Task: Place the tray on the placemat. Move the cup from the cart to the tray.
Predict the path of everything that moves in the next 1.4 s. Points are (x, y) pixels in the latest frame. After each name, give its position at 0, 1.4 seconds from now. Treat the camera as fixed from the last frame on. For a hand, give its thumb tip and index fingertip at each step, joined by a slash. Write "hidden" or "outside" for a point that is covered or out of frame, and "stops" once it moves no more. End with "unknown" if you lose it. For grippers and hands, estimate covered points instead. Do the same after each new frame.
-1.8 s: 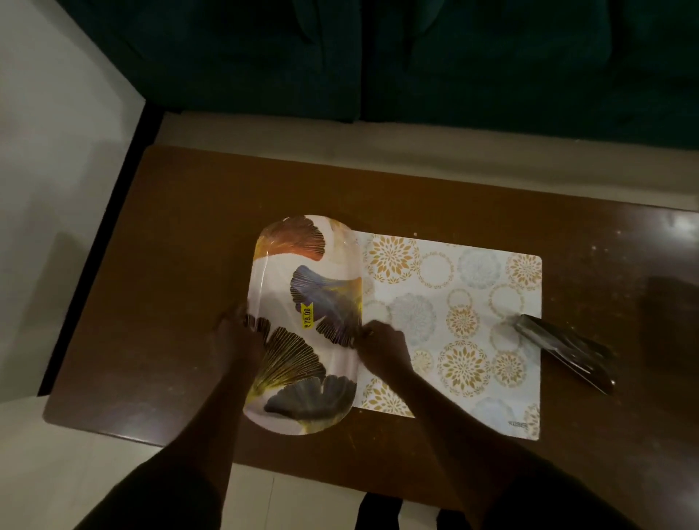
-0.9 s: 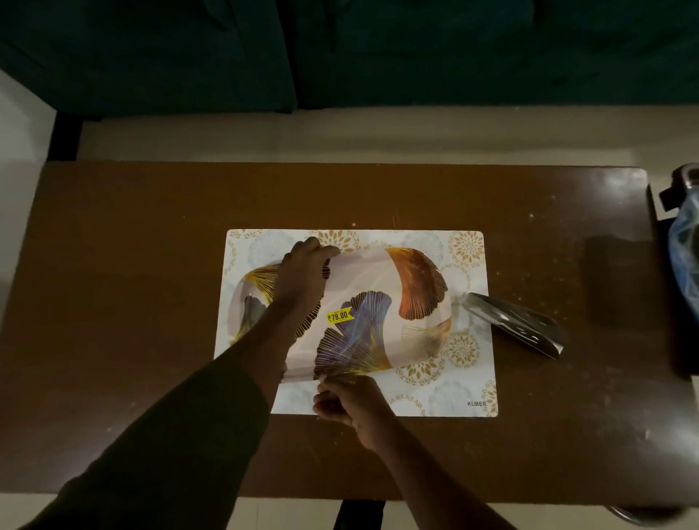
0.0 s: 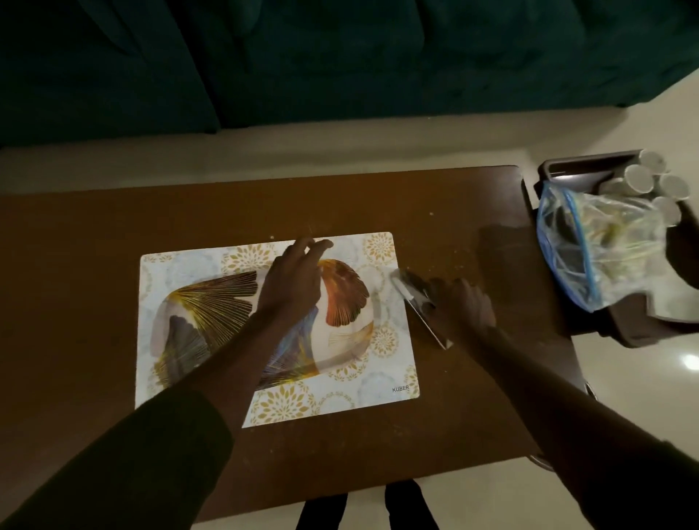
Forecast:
steel napkin holder: (424, 307) (473, 341)
clear zip bag with blue seal: (601, 245) (652, 243)
left hand: (318, 269)/(329, 243) (553, 213)/(547, 189)
right hand: (427, 300)/(427, 283) (683, 241)/(692, 224)

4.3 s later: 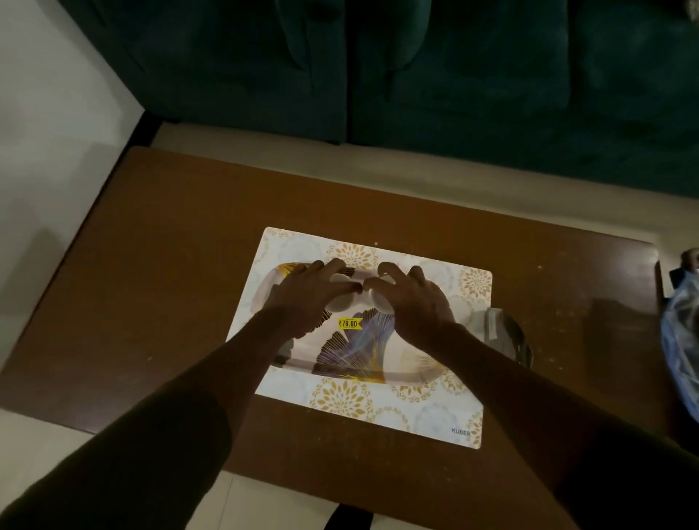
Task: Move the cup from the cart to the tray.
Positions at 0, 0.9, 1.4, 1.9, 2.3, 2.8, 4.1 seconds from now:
left hand: (318, 306)/(356, 284) (338, 300)/(340, 259) (341, 303)/(335, 247) (373, 255)/(363, 217) (618, 270)/(620, 235) outside outside
right hand: (399, 306)/(370, 284) (362, 305)/(383, 274) (360, 306)/(387, 274) (466, 232)/(488, 224) outside outside outside

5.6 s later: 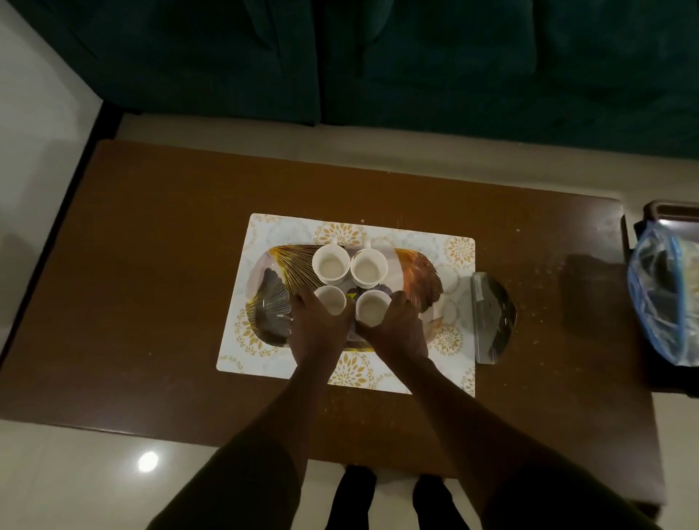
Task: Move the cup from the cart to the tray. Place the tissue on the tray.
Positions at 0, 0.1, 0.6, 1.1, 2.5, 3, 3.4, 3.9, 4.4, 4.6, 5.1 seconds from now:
small white cup: (372, 308) (372, 309) (368, 305) (367, 303) (347, 302) stops
folded white tissues: outside outside outside outside outside outside outside outside outside (666, 258) (515, 254)
left hand: (358, 301)/(312, 292) (356, 301)/(310, 292) (346, 311)/(326, 288) (344, 311)/(323, 286) (619, 261)/(601, 230) outside outside outside outside/(692, 253) (640, 213)/(626, 240) (520, 246)/(486, 219)
right hand: (349, 318)/(389, 296) (346, 321)/(386, 294) (350, 316)/(381, 283) (349, 316)/(382, 282) (695, 289)/outside outside outside outside outside (698, 271)/outside (533, 280)/(532, 234)

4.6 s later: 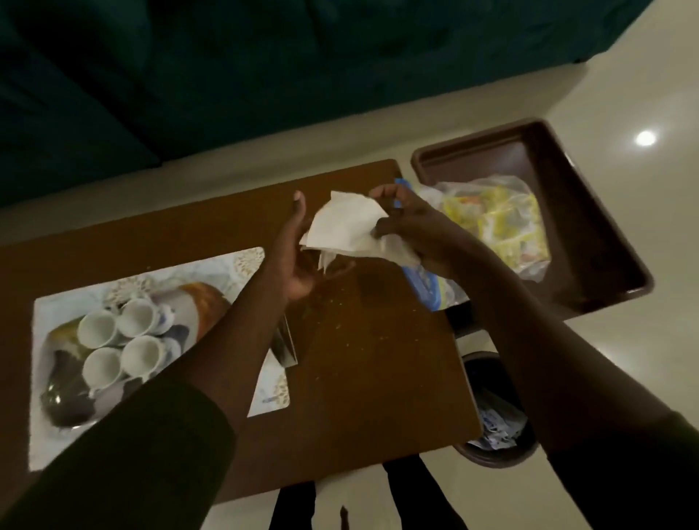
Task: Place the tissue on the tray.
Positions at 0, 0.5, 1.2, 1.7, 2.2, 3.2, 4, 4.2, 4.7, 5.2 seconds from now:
folded white tissues: (352, 227) (215, 273) (183, 278) (198, 275) (252, 264) (254, 310) (260, 317) (259, 323) (275, 337) (275, 337)
left hand: (305, 196)/(336, 216) (205, 266)/(197, 243) (120, 241)/(158, 238) (144, 228)/(144, 218) (177, 239)/(179, 241) (242, 314)/(248, 286) (247, 299)/(250, 281) (248, 297)/(253, 284) (254, 271)/(262, 271) (380, 242)/(378, 228)
right hand: (370, 233)/(367, 199) (197, 304)/(212, 251) (172, 283)/(168, 275) (197, 259)/(205, 252) (250, 246)/(271, 233) (250, 322)/(257, 301) (260, 320)/(267, 297) (258, 322)/(267, 302) (275, 284)/(293, 277) (449, 242)/(448, 228)

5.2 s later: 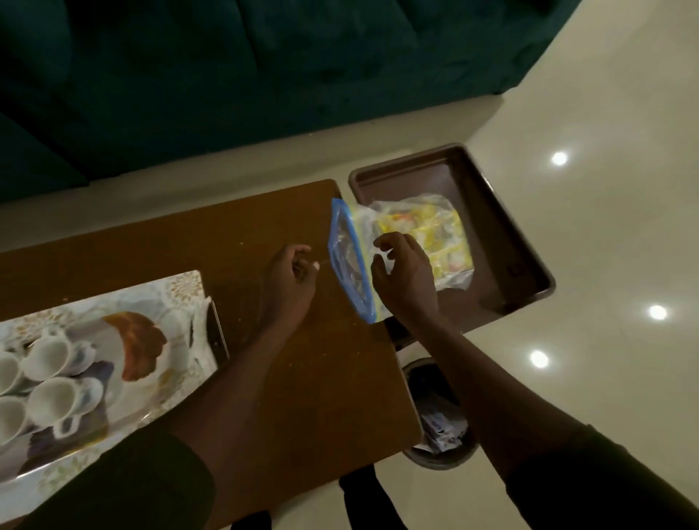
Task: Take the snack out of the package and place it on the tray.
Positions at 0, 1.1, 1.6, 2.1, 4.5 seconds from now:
clear zip bag with blue seal: (399, 251) (398, 193) (306, 283) (315, 266) (309, 230)
yellow snack packet: hidden hidden hidden (326, 300) (445, 276)
yellow snack packet: hidden hidden hidden (306, 272) (288, 252)
left hand: (315, 261)/(312, 248) (400, 178)/(417, 164) (315, 277)/(320, 280) (296, 253)/(296, 245) (266, 212)/(277, 237)
right hand: (378, 258)/(377, 246) (417, 149)/(427, 160) (319, 249)/(325, 272) (343, 244)/(354, 226) (429, 252)/(428, 252)

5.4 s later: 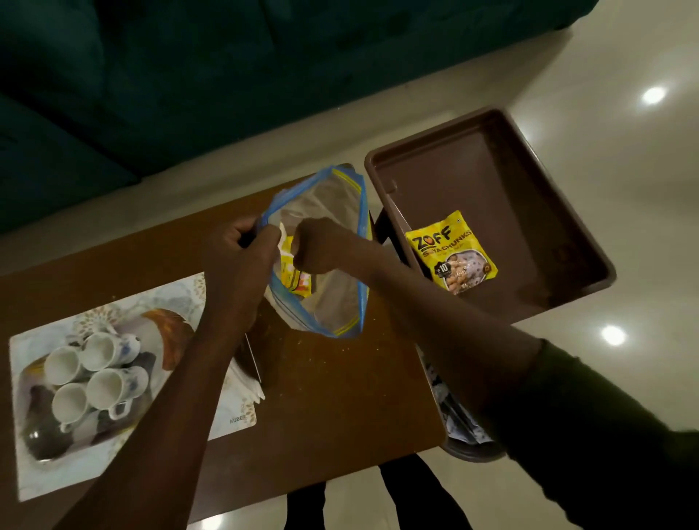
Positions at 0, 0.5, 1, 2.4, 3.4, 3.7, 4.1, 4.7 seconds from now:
clear zip bag with blue seal: (317, 254) (306, 274) (297, 254) (391, 236) (396, 238) (356, 260) (353, 302) (340, 278)
yellow snack packet: (295, 268) (293, 277) (309, 285) (510, 252) (517, 248) stops
left hand: (273, 228)/(277, 247) (261, 242)/(273, 256) (259, 243)/(258, 263) (381, 218)/(376, 234) (387, 219)/(394, 228) (321, 200)/(309, 186) (321, 298)/(316, 275) (301, 267)/(293, 246)
right hand: (297, 253)/(308, 261) (270, 255)/(298, 227) (291, 254)/(296, 251) (488, 220)/(489, 215) (407, 230)/(402, 204) (392, 270)/(381, 252) (381, 258)/(381, 260) (417, 212)/(438, 195)

